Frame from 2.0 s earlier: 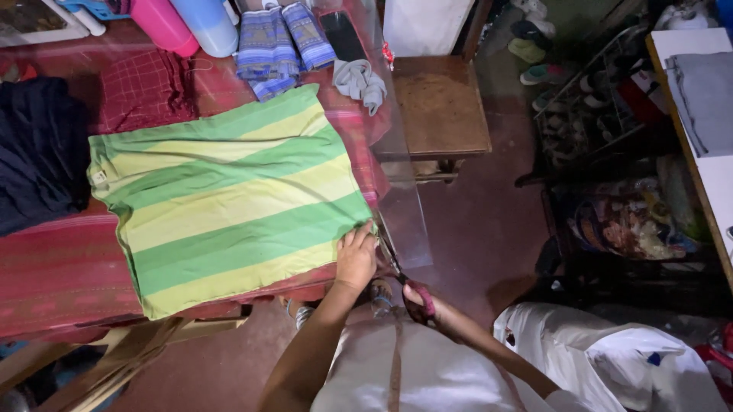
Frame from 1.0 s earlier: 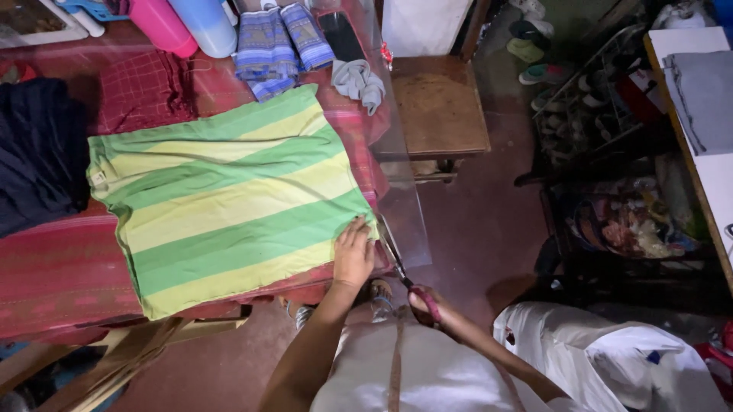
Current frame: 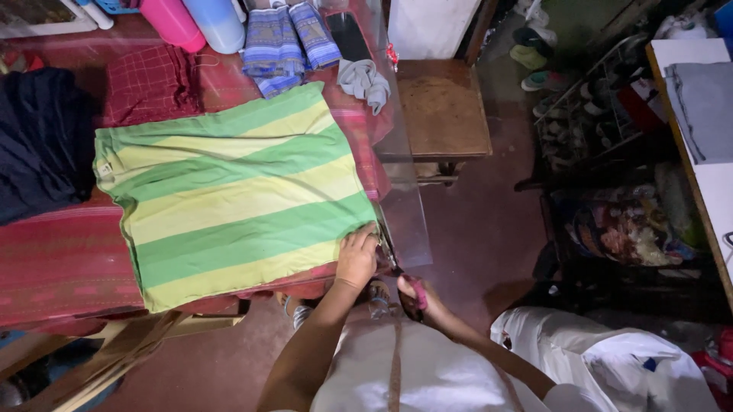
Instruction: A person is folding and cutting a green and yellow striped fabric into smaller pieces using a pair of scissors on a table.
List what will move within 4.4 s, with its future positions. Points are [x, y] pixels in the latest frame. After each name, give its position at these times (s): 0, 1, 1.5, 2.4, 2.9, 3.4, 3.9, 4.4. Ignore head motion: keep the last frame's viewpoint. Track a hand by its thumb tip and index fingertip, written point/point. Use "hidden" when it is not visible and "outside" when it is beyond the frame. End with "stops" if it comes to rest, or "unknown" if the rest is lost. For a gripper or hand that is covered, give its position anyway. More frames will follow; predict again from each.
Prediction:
green and yellow striped fabric: [238, 197] [250, 201] [250, 202] [252, 203] [254, 206] [252, 200] [245, 194] [274, 199]
scissors with pink and black handles: [396, 268] [394, 256] [388, 262] [387, 249] [391, 243] [387, 239] [389, 258] [390, 255]
left hand: [377, 243]/[376, 240] [381, 254]/[377, 254] [369, 216]/[364, 214] [373, 221]/[371, 222] [372, 220]/[371, 223] [359, 196]/[359, 196] [330, 97]/[324, 85] [308, 77]/[304, 80]
right hand: [395, 275]/[404, 295] [396, 262]/[407, 287] [395, 270]/[399, 293] [390, 257]/[393, 275] [389, 255]/[397, 267] [393, 244]/[394, 267] [393, 291]/[386, 261] [391, 278]/[385, 282]

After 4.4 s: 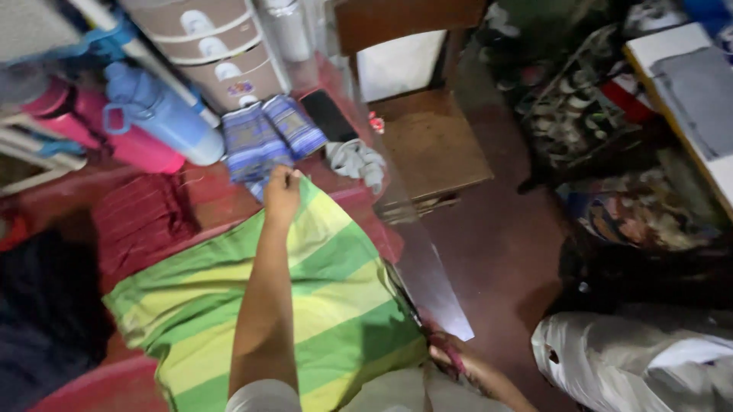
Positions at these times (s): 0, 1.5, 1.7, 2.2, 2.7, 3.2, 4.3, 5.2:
green and yellow striped fabric: [293, 307] [243, 340] stops
scissors with pink and black handles: [423, 324] [379, 311] [378, 309] [380, 306] [368, 304] [366, 305] [354, 304] [344, 289]
left hand: [297, 172]/[294, 176] [324, 302]/[324, 311] [324, 303]/[322, 312] [327, 304]/[323, 315] [334, 308]/[330, 319] [309, 294]/[307, 298] [311, 290]/[314, 305] [327, 295]/[326, 308]
right hand: [431, 352]/[425, 353] [393, 330]/[395, 314] [395, 335]/[395, 318] [393, 322]/[397, 317] [381, 323]/[386, 316] [377, 329]/[391, 321] [365, 324]/[371, 321] [358, 304]/[364, 299]

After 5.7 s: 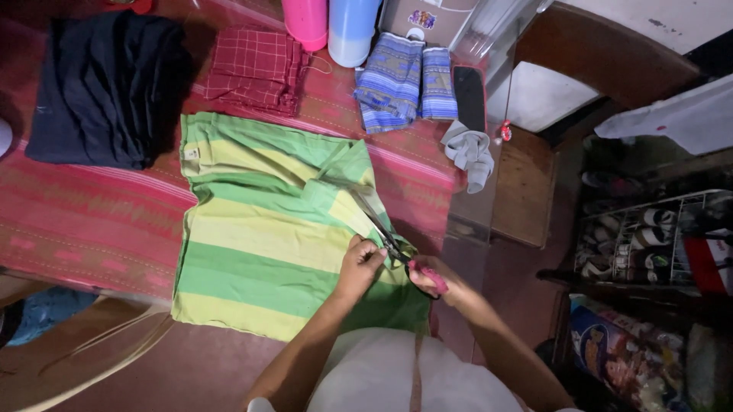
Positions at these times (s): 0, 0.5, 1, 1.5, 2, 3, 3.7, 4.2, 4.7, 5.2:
green and yellow striped fabric: [286, 232] [283, 231] [301, 239] [304, 239] [304, 238] [313, 237] [322, 237] [296, 222] [322, 222] [312, 226]
scissors with pink and black handles: [397, 252] [402, 260] [402, 258] [410, 259] [412, 263] [402, 255] [458, 191] [444, 165] [463, 200] [463, 200]
left hand: [385, 252]/[377, 258] [340, 214]/[319, 204] [338, 203]/[324, 173] [353, 202]/[355, 173] [357, 212]/[370, 179] [372, 215]/[383, 178] [389, 172]/[399, 162] [415, 144]/[424, 131] [323, 197]/[315, 179] [226, 238]/[196, 225]
right hand: [406, 273]/[411, 278] [401, 288]/[424, 284] [405, 289]/[424, 286] [416, 290]/[424, 283] [420, 297]/[414, 272] [402, 286]/[407, 279] [457, 215]/[469, 221] [438, 187]/[450, 173] [425, 203]/[431, 197] [410, 291]/[421, 279]

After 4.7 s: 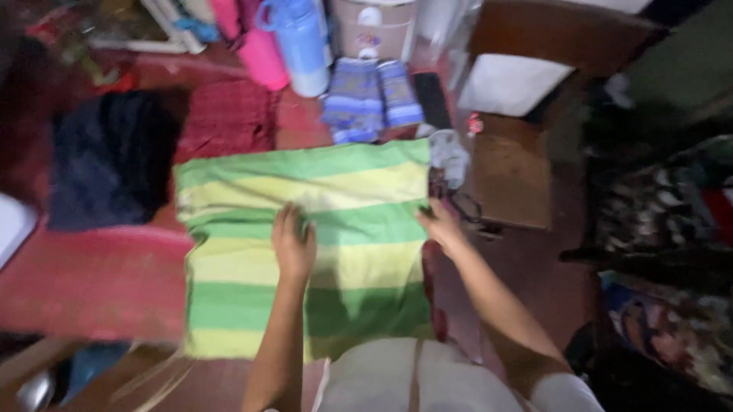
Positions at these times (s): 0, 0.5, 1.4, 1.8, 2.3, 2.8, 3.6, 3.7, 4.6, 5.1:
green and yellow striped fabric: [317, 246] [310, 251] [300, 250] [299, 264] [292, 271] [196, 406] [316, 228] [287, 246] [270, 258] [283, 263]
left hand: [312, 222]/[301, 207] [231, 277]/[203, 269] [175, 326]/[179, 323] [197, 353]/[172, 355] [163, 368]/[170, 360] outside [77, 246]/[75, 227] [109, 271]/[107, 258] [310, 371]/[285, 382] [372, 366]/[363, 362]
right hand: [415, 209]/[421, 202] [416, 298]/[426, 285] [421, 317]/[425, 312] [438, 345]/[439, 332] [423, 356]/[421, 344] [533, 379]/[512, 352] [484, 306]/[473, 313] [441, 328]/[431, 326] [409, 212]/[408, 197] [411, 176]/[400, 169]

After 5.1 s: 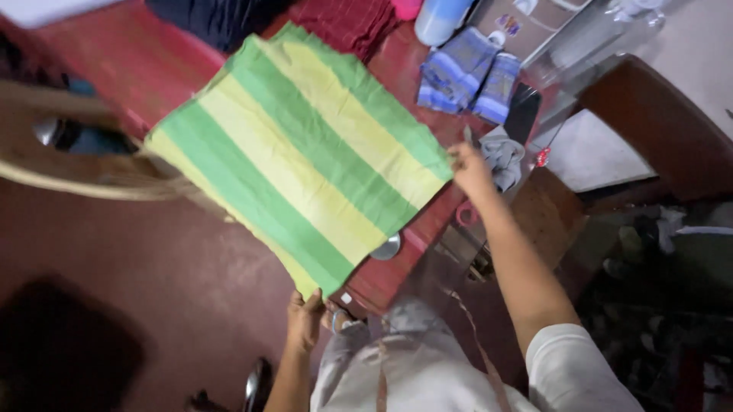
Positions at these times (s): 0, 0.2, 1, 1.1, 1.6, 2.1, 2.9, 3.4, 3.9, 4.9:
green and yellow striped fabric: [305, 160] [308, 161] [328, 160] [326, 161] [320, 164] [320, 167] [327, 169] [330, 180] [332, 185] [328, 171]
left hand: [319, 290]/[313, 283] [314, 297]/[289, 286] [320, 291]/[311, 288] [322, 292]/[313, 289] [322, 301]/[312, 298] [322, 303]/[310, 300] [326, 304]/[314, 300] [343, 316]/[337, 311] [359, 351]/[369, 333] [271, 171]/[263, 144]
right hand: [455, 163]/[450, 151] [451, 169]/[449, 150] [440, 154]/[424, 141] [434, 149]/[415, 134] [441, 154]/[415, 141] [450, 163]/[429, 148] [436, 197]/[423, 172] [441, 192]/[431, 171] [349, 245]/[364, 213] [373, 252]/[398, 231]

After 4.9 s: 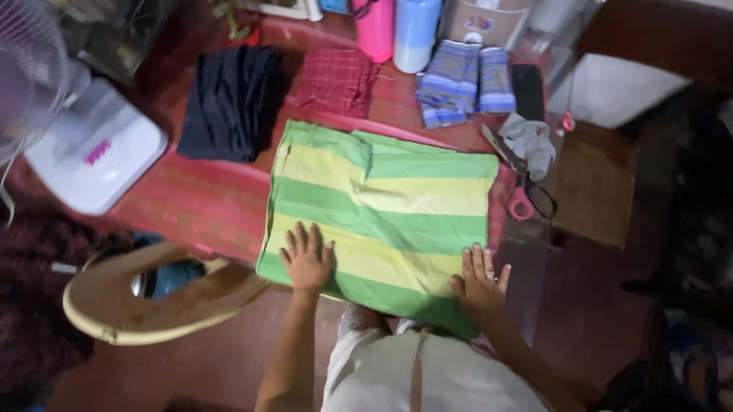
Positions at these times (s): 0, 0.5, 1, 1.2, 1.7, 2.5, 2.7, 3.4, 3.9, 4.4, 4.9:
green and yellow striped fabric: [378, 223] [372, 224] [353, 223] [355, 224] [357, 223] [364, 217] [363, 217] [362, 221] [359, 212] [365, 211] [367, 210]
left hand: [330, 244]/[314, 224] [282, 194]/[267, 191] [254, 197]/[249, 197] [270, 177]/[263, 168] [305, 150]/[296, 144] [290, 138]/[293, 131] [286, 145]/[287, 135] [294, 140]/[289, 135] [349, 176]/[349, 148] [354, 168]/[355, 142] [316, 146]/[308, 137]
right hand: [450, 278]/[464, 250] [431, 231]/[447, 209] [431, 220]/[450, 201] [438, 212]/[454, 199] [450, 168]/[459, 161] [432, 172]/[438, 158] [433, 172]/[436, 160] [451, 159]/[460, 154] [401, 168]/[413, 148] [481, 169]/[489, 167] [440, 174]/[451, 157]

